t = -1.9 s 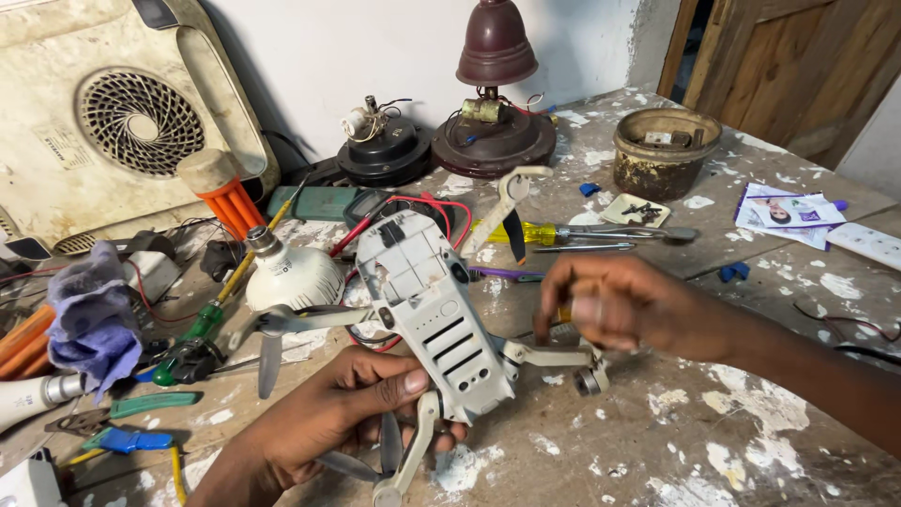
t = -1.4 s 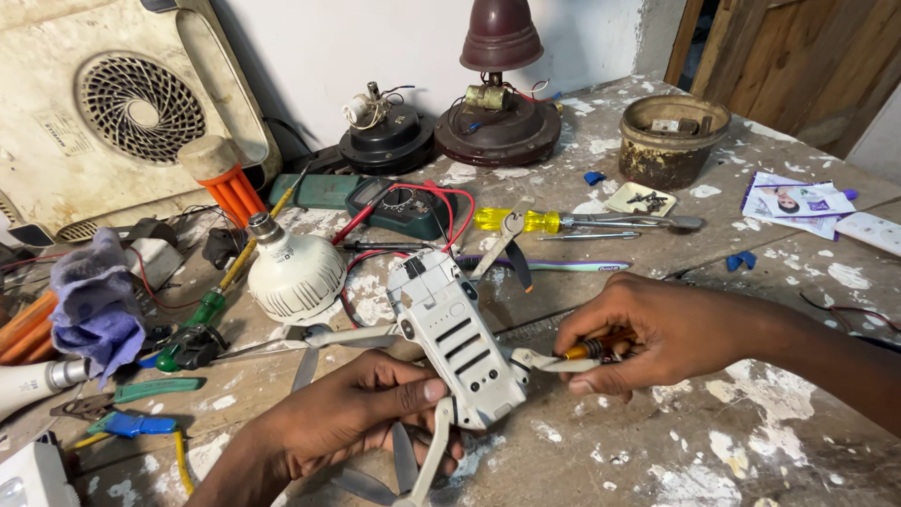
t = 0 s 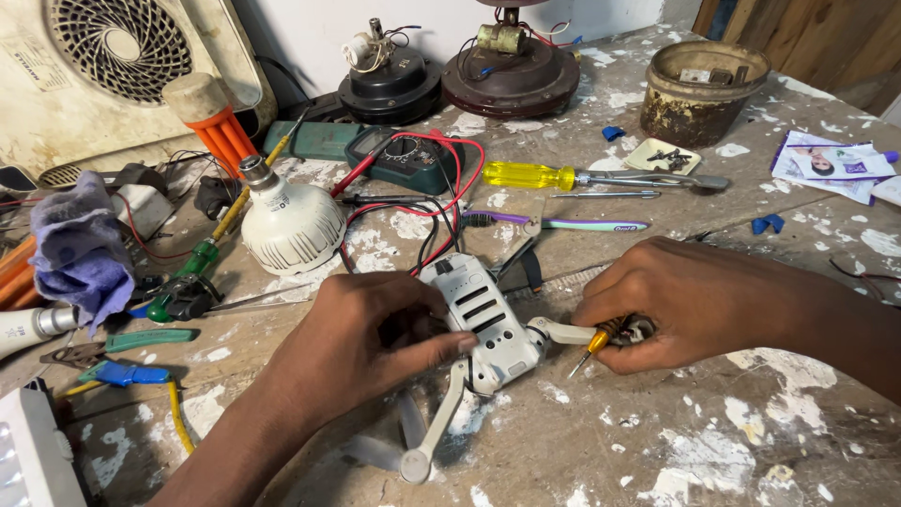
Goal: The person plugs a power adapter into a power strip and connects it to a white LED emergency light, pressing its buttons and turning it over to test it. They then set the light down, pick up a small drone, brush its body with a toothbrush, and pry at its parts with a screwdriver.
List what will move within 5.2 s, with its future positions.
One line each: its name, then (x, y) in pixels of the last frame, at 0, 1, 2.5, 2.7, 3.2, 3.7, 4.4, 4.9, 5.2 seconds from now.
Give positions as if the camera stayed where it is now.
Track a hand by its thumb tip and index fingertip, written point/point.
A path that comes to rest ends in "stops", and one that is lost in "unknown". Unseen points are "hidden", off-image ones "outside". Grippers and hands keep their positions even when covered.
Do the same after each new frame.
small white drone: (479, 318) (472, 302) (475, 307) (476, 308) (476, 306) (469, 306) stops
small orange precision screwdriver: (600, 339) (636, 205) (604, 365) (605, 376) (612, 374) (640, 273) (618, 309) (617, 301) (609, 305)
left hand: (459, 352)/(439, 315) (457, 392)/(452, 259) (459, 405)/(456, 262) (459, 406)/(455, 265) (462, 407)/(456, 264) (451, 398)/(443, 262) stops
right hand: (608, 361)/(594, 341) (661, 226)/(593, 209) (562, 394)/(560, 364) (557, 392)/(560, 369) (573, 391)/(567, 366) (607, 288)/(599, 308) (582, 330)/(577, 318) (580, 320)/(583, 317) (565, 330)/(568, 318)

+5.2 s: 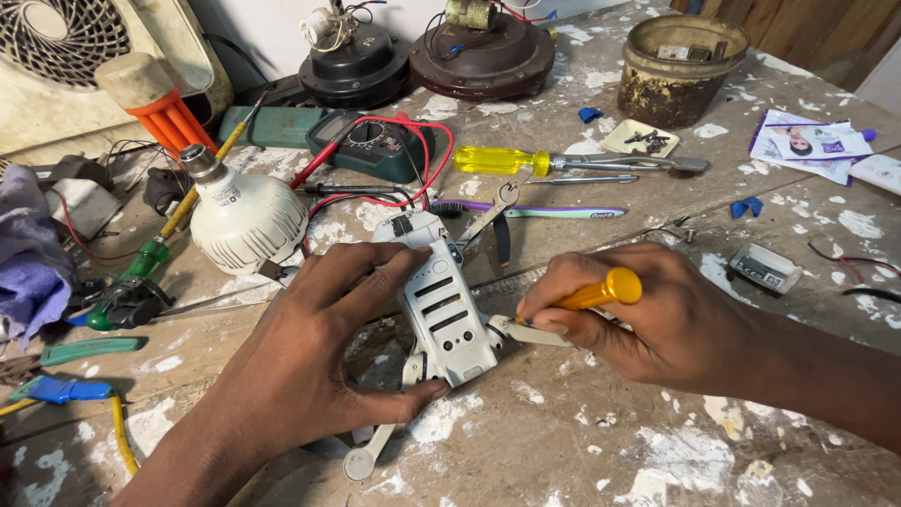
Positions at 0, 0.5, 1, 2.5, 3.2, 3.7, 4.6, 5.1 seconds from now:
small orange precision screwdriver: (584, 297) (574, 287) (555, 282) (521, 311) (541, 277) (550, 256) (561, 244) (544, 277)
right hand: (539, 325)/(542, 311) (546, 315)/(526, 307) (542, 312)/(529, 283) (541, 323)/(530, 289) (544, 301)/(506, 258) (546, 276)/(525, 226) (545, 281)/(547, 245) (520, 324)/(599, 300)

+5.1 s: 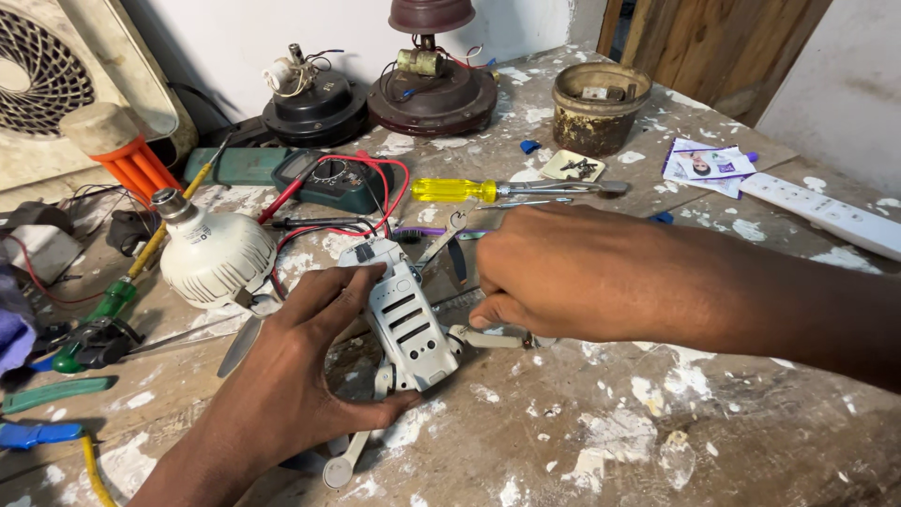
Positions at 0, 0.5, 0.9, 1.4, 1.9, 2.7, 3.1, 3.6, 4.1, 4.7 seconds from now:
small orange precision screwdriver: (493, 288) (482, 317) (483, 316) hidden hidden (477, 319) (479, 320) (481, 321) stops
right hand: (475, 331)/(540, 305) (497, 332)/(543, 309) (507, 330)/(524, 315) (482, 336)/(532, 310) (526, 310)/(534, 306) (504, 334)/(497, 302) (472, 330)/(541, 315) (479, 319)/(543, 315) (514, 333)/(526, 328) (525, 314)/(548, 292)

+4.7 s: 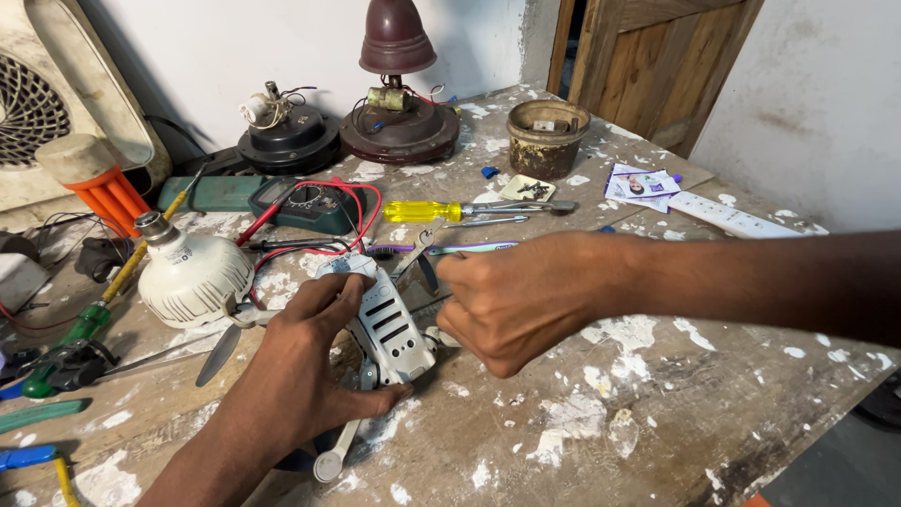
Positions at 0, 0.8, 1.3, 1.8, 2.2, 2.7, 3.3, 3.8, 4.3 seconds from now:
small orange precision screwdriver: (456, 323) (459, 321) (462, 323) (469, 298) hidden hidden hidden hidden hidden
left hand: (391, 398)/(362, 275) (394, 398)/(364, 271) (392, 401)/(362, 269) (399, 393)/(354, 271) (398, 391)/(362, 286) (398, 394)/(358, 294) (400, 401)/(362, 309) (404, 391)/(366, 295) (396, 395)/(361, 294)
right hand: (490, 317)/(509, 296) (518, 305)/(509, 305) (481, 339)/(481, 316) (466, 324)/(447, 307) (428, 333)/(446, 296) (435, 316)/(467, 303) (439, 320)/(454, 290) (479, 309)/(489, 291) (459, 317)/(454, 300)

